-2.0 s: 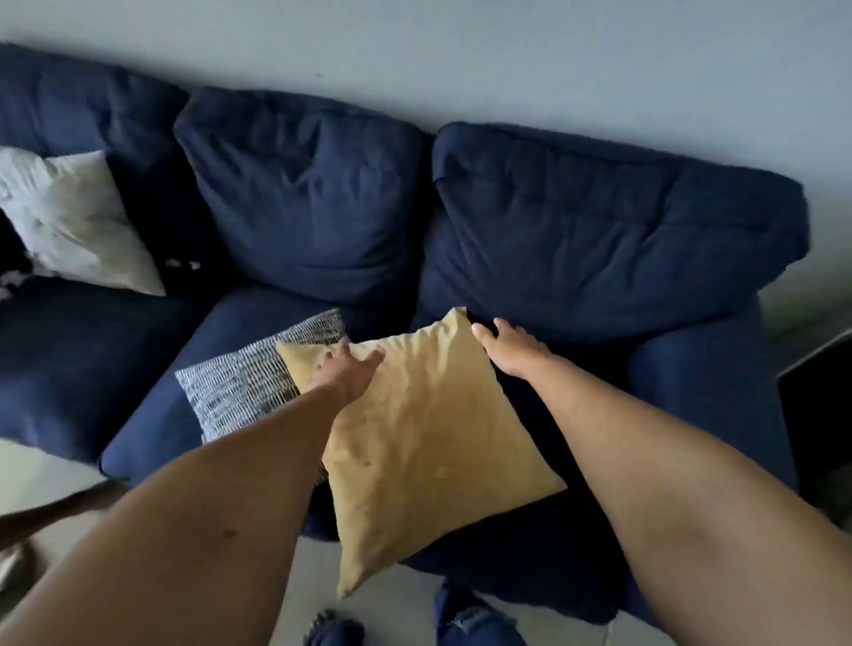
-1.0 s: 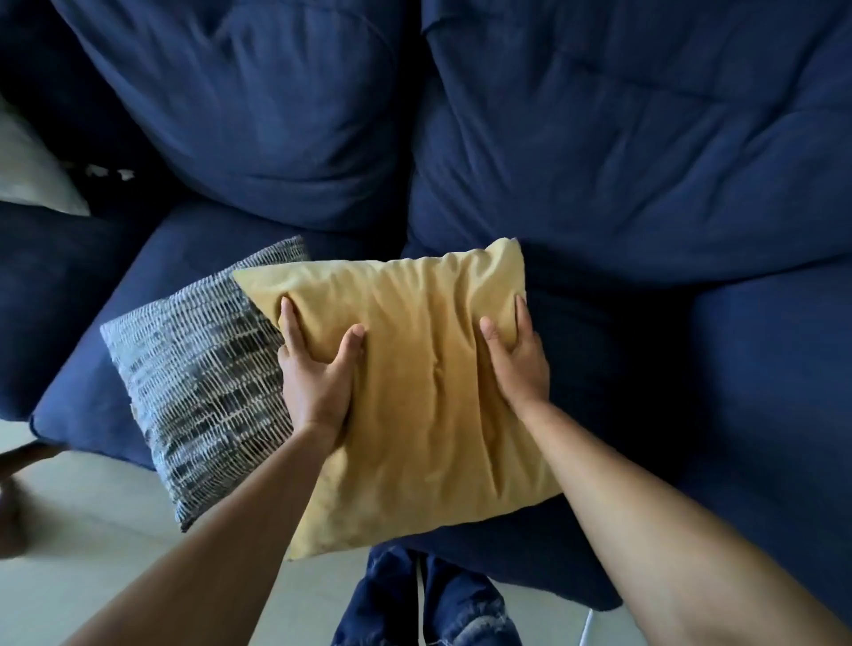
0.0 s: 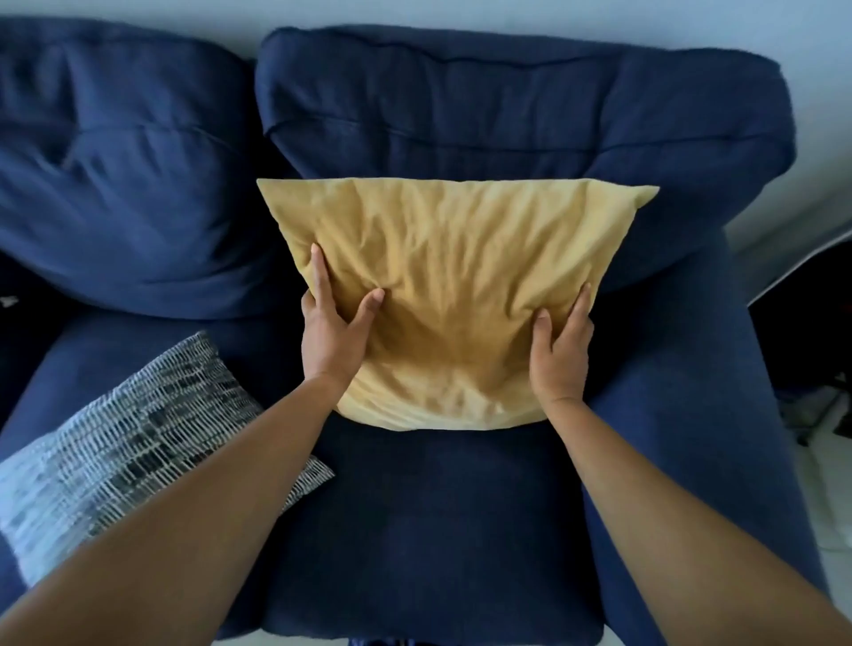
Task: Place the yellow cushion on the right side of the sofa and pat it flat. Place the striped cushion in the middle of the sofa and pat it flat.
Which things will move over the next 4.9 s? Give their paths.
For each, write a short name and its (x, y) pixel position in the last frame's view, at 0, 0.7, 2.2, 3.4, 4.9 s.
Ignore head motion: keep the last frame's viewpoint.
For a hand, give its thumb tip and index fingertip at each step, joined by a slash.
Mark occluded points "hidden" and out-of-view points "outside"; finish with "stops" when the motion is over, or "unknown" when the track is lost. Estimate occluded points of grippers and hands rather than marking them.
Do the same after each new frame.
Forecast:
yellow cushion: (453, 300) (307, 302) stops
black-and-white striped cushion: (146, 446) (146, 446) (70, 292) (30, 256) (30, 256)
left hand: (379, 288)/(310, 245) (125, 370)/(131, 346) (44, 294)/outside (68, 247)/(66, 207) (76, 279)/(51, 239)
right hand: (544, 312)/(588, 285) (269, 363)/(273, 350) (152, 297)/(204, 261) (92, 253)/(94, 205) (93, 277)/(68, 232)

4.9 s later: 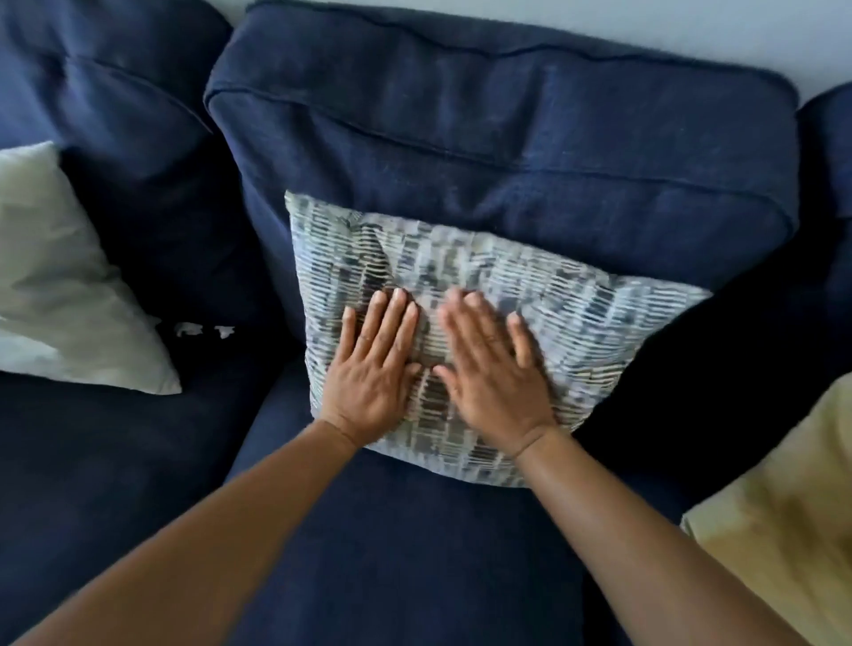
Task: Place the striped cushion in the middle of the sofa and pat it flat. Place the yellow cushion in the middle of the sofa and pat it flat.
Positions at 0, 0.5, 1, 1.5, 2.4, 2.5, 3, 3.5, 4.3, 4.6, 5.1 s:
yellow cushion: (805, 533) (805, 533) (805, 533) (805, 533) (805, 533) (805, 533) (805, 533) (805, 533) (805, 533) (805, 533) outside
left hand: (417, 355)/(411, 300) (386, 305)/(376, 252) (414, 290)/(400, 231) (414, 265)/(398, 200) (329, 253)/(299, 202) (370, 267)/(347, 204) (385, 296)/(340, 229) (382, 372)/(350, 274) outside/(663, 547) outside outside
right hand: (442, 357)/(452, 299) (403, 355)/(402, 305) (462, 310)/(497, 250) (511, 278)/(548, 215) (620, 306)/(665, 257) (601, 302)/(658, 250) (590, 319)/(664, 267) (575, 398)/(628, 328) outside outside outside

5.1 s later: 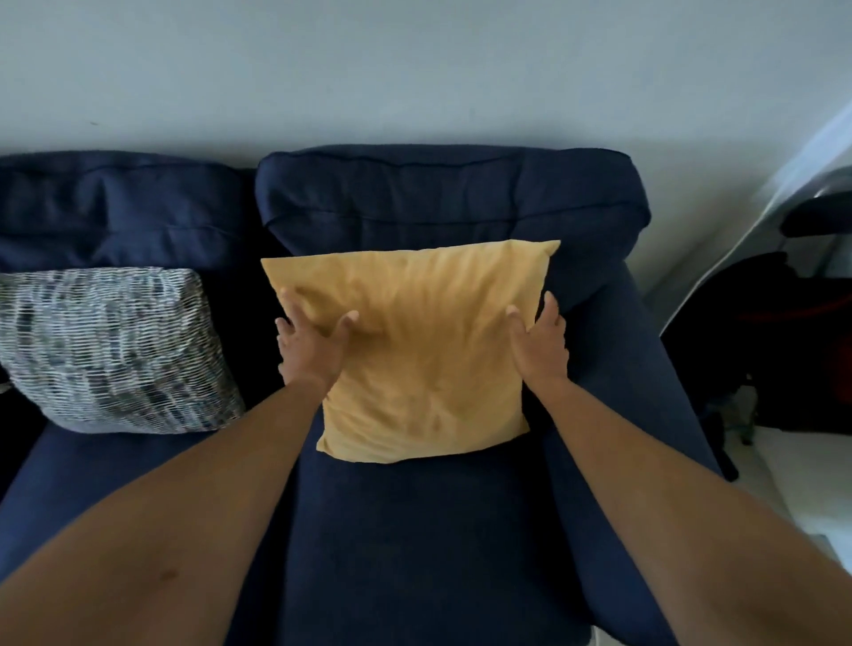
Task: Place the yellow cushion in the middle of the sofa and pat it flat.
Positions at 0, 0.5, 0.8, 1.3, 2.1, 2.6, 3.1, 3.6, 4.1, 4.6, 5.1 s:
yellow cushion: (419, 349) (425, 344) (420, 337) (424, 326) stops
left hand: (354, 311)/(284, 293) (316, 255)/(315, 260) (308, 257)/(265, 260) (408, 295)/(390, 256) (332, 248)/(298, 228) (417, 276)/(407, 243) (377, 268)/(359, 235) (346, 289)/(315, 257) (323, 260)/(301, 231) (362, 324)/(332, 284) (365, 382)/(346, 304)
right hand: (510, 306)/(546, 294) (522, 261)/(542, 267) (524, 263)/(552, 270) (530, 247)/(575, 231) (480, 266)/(485, 236) (424, 276)/(440, 234) (461, 268)/(481, 232) (487, 283)/(515, 252) (494, 262)/(513, 233) (472, 314)/(497, 274) (472, 377)/(492, 307)

